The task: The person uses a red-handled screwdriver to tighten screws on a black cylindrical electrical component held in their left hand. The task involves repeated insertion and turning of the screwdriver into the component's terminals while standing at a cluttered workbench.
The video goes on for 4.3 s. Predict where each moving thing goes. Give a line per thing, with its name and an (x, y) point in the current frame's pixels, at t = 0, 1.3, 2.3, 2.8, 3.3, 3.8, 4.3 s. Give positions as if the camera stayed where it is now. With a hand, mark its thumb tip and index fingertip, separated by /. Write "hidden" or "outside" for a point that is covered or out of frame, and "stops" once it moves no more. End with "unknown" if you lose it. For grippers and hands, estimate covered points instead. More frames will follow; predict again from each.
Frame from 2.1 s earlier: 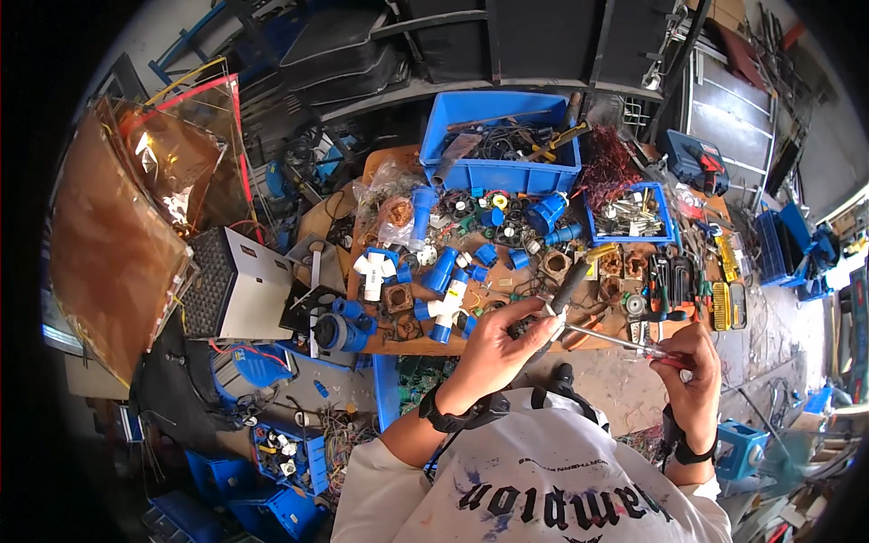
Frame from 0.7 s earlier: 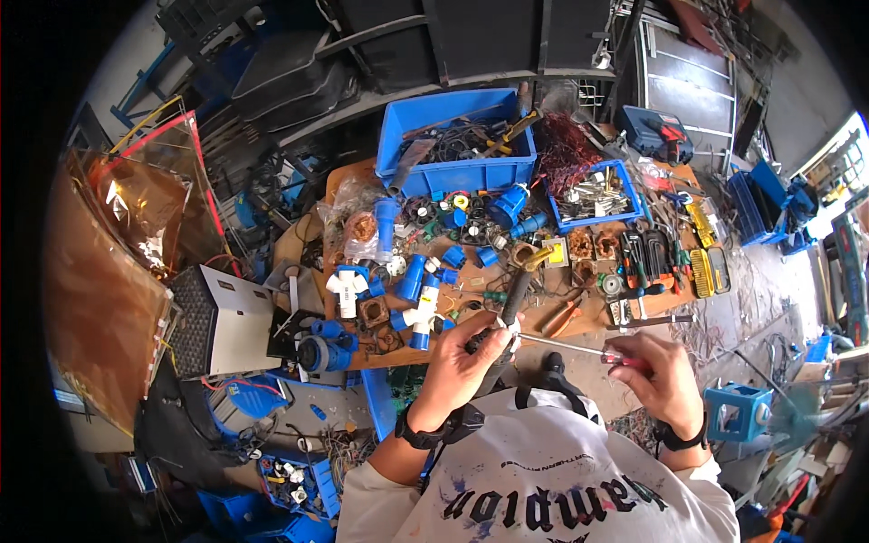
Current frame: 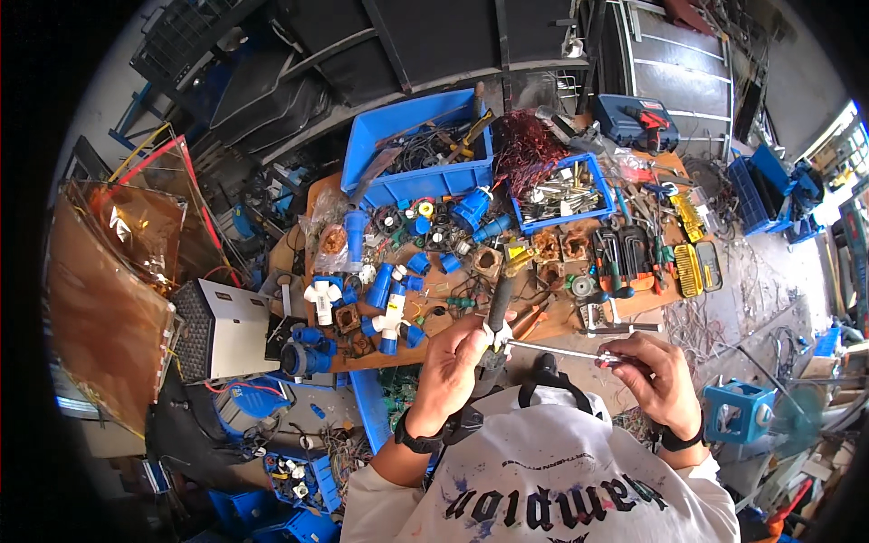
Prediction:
red-handled screwdriver: (584, 356) (680, 330) (689, 324) (683, 324) (677, 332) (674, 330) (668, 336)
black cylindrical plug with cable stub: (494, 337) (617, 324) (617, 317) (612, 319) (608, 325) (596, 334) (591, 337)
left hand: (482, 331)/(506, 318) (625, 320)/(614, 302) (618, 311)/(620, 300) (611, 313)/(615, 304) (606, 320)/(611, 307) (595, 328)/(602, 317) (590, 332)/(593, 319)
right hand: (615, 370)/(612, 351) (710, 339)/(705, 323) (710, 344)/(712, 312) (708, 342)/(714, 321) (705, 348)/(698, 327) (695, 348)/(699, 321) (691, 353)/(693, 329)

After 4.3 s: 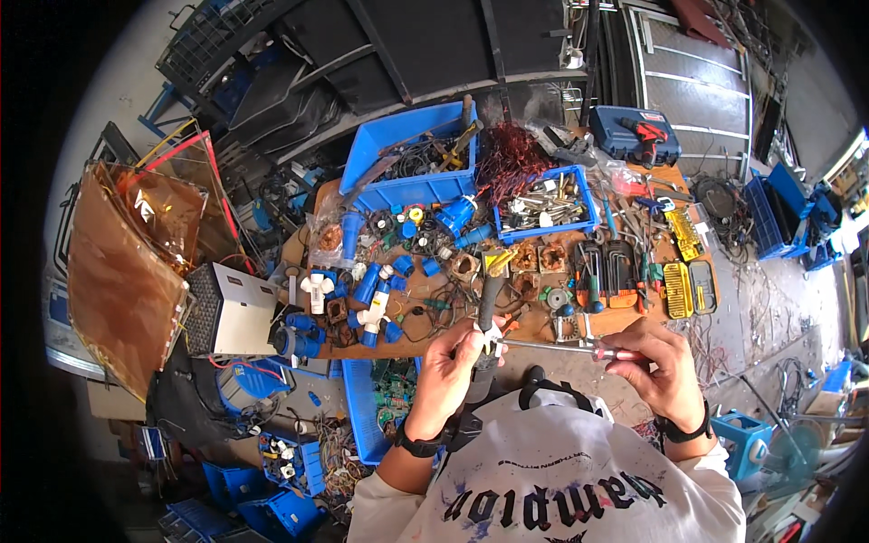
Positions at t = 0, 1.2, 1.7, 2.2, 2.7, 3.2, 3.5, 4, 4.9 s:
red-handled screwdriver: (578, 349) (567, 356) (565, 352) (569, 350) (569, 350) (567, 356) (567, 358) (563, 357) (563, 349)
black cylindrical plug with cable stub: (486, 338) (475, 345) (475, 342) (479, 341) (479, 340) (476, 343) (477, 347) (471, 347) (472, 338)
left hand: (475, 331)/(499, 322) (456, 337)/(488, 327) (474, 345)/(488, 322) (461, 337)/(491, 319) (464, 336)/(489, 320) (461, 338)/(487, 325) (464, 344)/(486, 330) (457, 345)/(482, 331) (458, 331)/(483, 323)
right hand: (608, 372)/(610, 345) (602, 370)/(601, 350) (601, 366)/(599, 346) (605, 363)/(603, 345) (603, 367)/(601, 347) (596, 373)/(594, 349) stops

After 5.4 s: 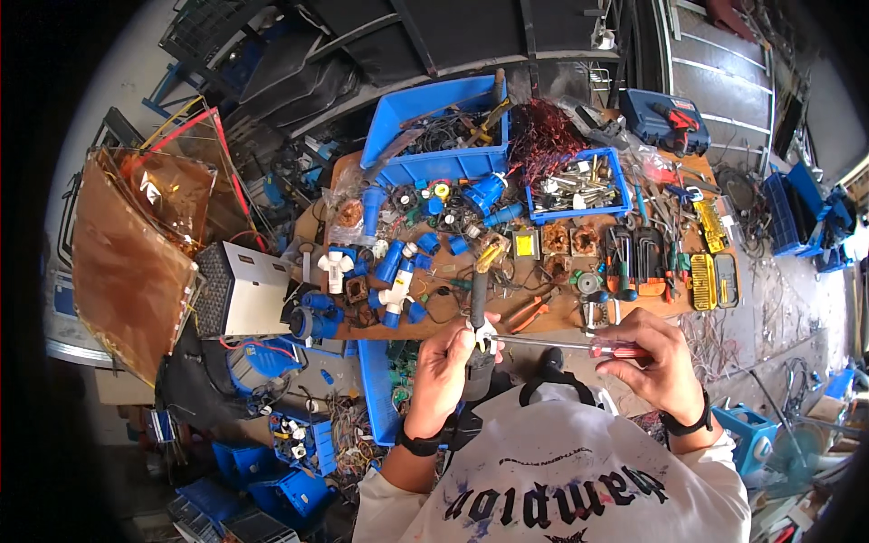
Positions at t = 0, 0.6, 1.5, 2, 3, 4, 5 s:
red-handled screwdriver: (576, 346) (442, 358) (415, 361) (411, 360) (403, 364) stops
black cylindrical plug with cable stub: (481, 335) (364, 341) (354, 334) (352, 330) (345, 338) stops
left hand: (463, 328)/(492, 319) (346, 335)/(380, 325) (339, 324)/(370, 323) (339, 324)/(366, 322) (332, 330)/(359, 329) stops
right hand: (603, 366)/(603, 338) (471, 382)/(465, 357) (441, 386)/(432, 368) (432, 384)/(434, 363) (424, 390)/(422, 365) (424, 387)/(424, 365) (418, 397)/(422, 374)

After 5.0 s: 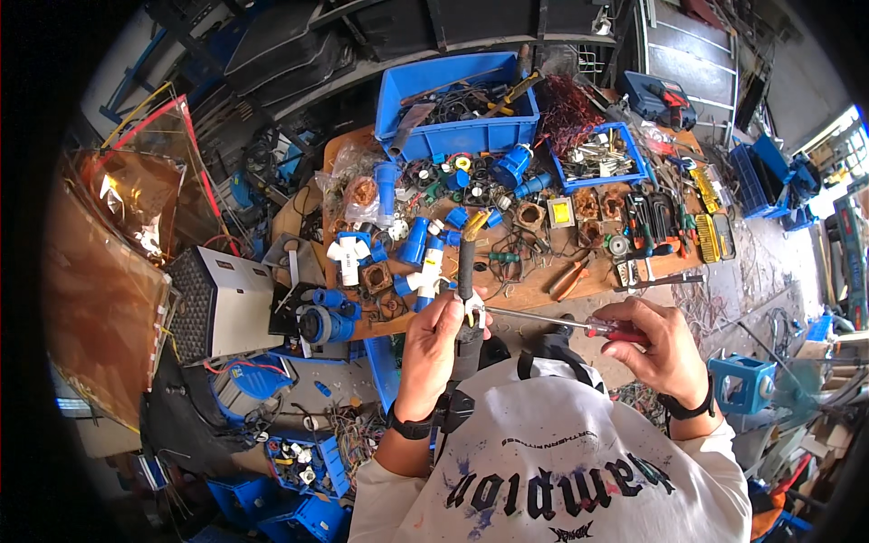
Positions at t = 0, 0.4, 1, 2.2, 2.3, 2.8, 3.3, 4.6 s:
red-handled screwdriver: (570, 324) (576, 317) (571, 319) (773, 263) (775, 264) (770, 249) (745, 217) (721, 203)
black cylindrical plug with cable stub: (471, 311) (476, 312) (470, 315) (680, 260) (677, 262) (452, 208) (643, 248) (702, 242)
left hand: (456, 300)/(481, 294) (462, 301)/(486, 297) (458, 305)/(480, 298) (692, 254)/(687, 266) (686, 256)/(684, 266) (437, 184)/(465, 186) (635, 225)/(642, 231) (710, 238)/(696, 233)
right hand: (603, 349)/(605, 321) (617, 335)/(618, 307) (611, 338)/(609, 309) (765, 298)/(773, 278) (766, 302)/(775, 283) (768, 282)/(770, 267) (745, 245)/(735, 229) (717, 256)/(714, 243)

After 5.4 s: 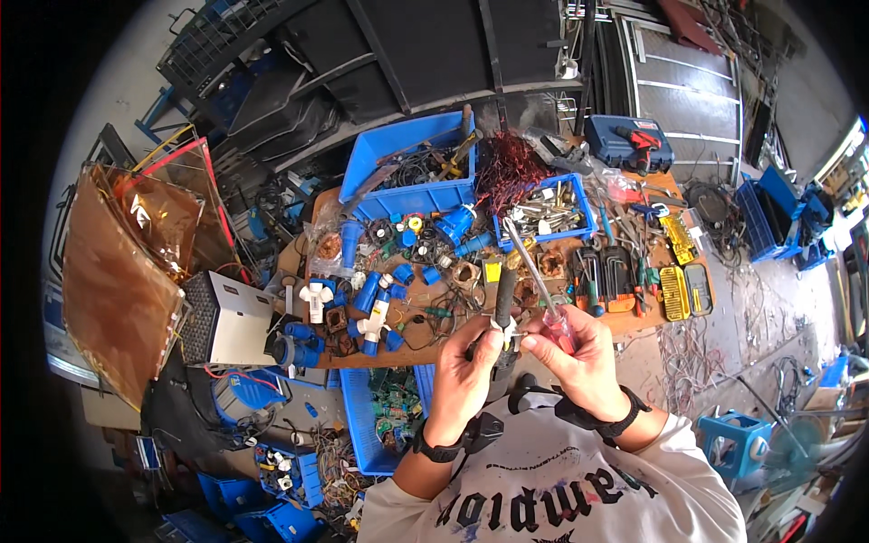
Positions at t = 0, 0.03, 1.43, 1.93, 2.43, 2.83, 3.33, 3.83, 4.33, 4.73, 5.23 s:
red-handled screwdriver: (539, 285) (540, 285) (562, 267) (528, 263) (511, 264) (509, 262) (511, 270) (501, 275) (494, 274) (520, 272) (482, 286)
black cylindrical plug with cable stub: (502, 331) (503, 331) (492, 328) (450, 326) (451, 323) (454, 323) (461, 323) (462, 322) (458, 316) (451, 312) (435, 305)
small metal screw: (519, 334) (519, 334) (525, 321) (502, 311) (484, 310) (479, 309) (483, 317) hidden hidden hidden hidden
left hand: (497, 330)/(514, 319) (497, 330)/(514, 319) (476, 320)/(501, 310) (417, 307)/(465, 300) (417, 303)/(470, 295) (416, 305)/(476, 297) (424, 307)/(478, 301) (426, 308)/(478, 308) (423, 304)/(475, 304) (414, 301)/(460, 296) (382, 299)/(433, 290)
right hand: (525, 342)/(530, 331) (526, 342)/(530, 331) (537, 321)/(541, 312) (516, 306)/(516, 310) (497, 308)/(499, 311) (493, 307)/(492, 305) (495, 316)/(494, 314) (494, 320)/(488, 318) (495, 314)/(485, 314) (495, 320)/(498, 309) (440, 345)/(464, 321)

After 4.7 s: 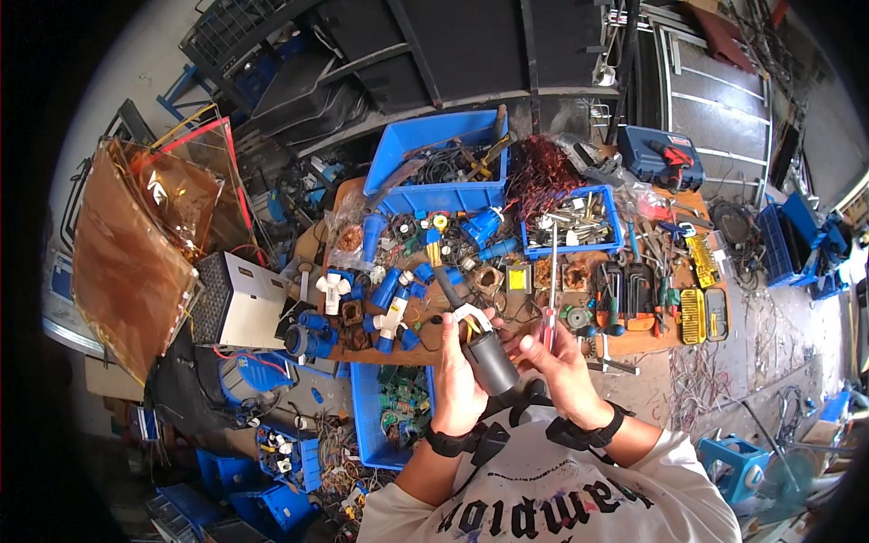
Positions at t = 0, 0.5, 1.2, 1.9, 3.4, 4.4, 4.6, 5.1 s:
red-handled screwdriver: (553, 296) (511, 305) (529, 327) (542, 350) (479, 339) (582, 353) (588, 354) (592, 367)
black cylindrical plug with cable stub: (478, 330) (461, 319) (492, 328) (513, 345) (428, 299) (487, 323) (492, 331) (504, 336)
left hand: (441, 316)/(488, 313) (406, 309)/(459, 302) (410, 323)/(413, 323) (434, 348)/(439, 344) (428, 312)/(418, 273) (481, 321)/(477, 281) (484, 332)/(477, 289) (502, 336)/(493, 296)
right hand: (523, 343)/(526, 331) (464, 362)/(489, 338) (477, 368)/(505, 359) (495, 385)/(516, 377) (430, 380)/(460, 335) (609, 388)/(611, 362) (614, 388)/(615, 362) (616, 400)/(617, 374)

